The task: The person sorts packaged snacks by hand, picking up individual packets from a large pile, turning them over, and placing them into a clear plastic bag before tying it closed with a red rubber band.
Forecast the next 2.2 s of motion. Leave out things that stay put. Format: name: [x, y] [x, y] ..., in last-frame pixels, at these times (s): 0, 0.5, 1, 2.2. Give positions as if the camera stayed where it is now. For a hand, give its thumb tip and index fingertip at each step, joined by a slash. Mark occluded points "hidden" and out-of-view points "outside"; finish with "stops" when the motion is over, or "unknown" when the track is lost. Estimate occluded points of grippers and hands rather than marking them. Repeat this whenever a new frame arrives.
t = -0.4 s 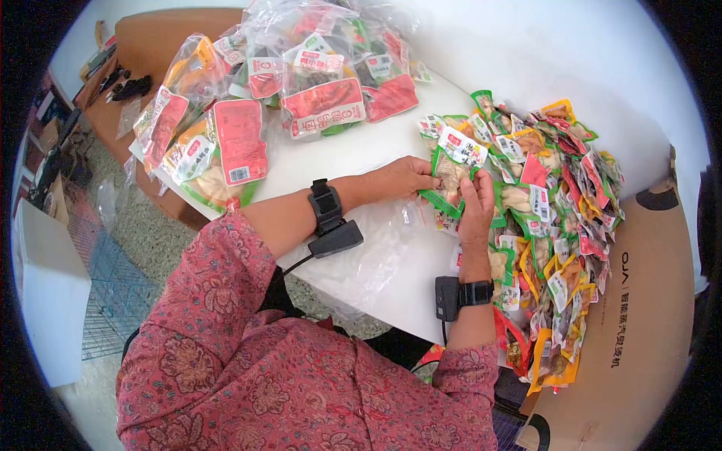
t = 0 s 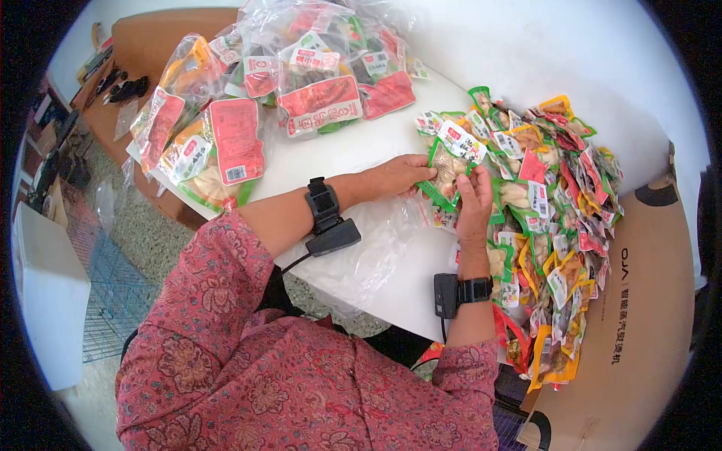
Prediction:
green-edged snack packet with white label: [451, 165] [459, 165] [460, 164] [445, 193]
left hand: [438, 173]/[444, 177] [439, 175]/[442, 179] [431, 186]/[447, 174] [445, 200]/[437, 218]

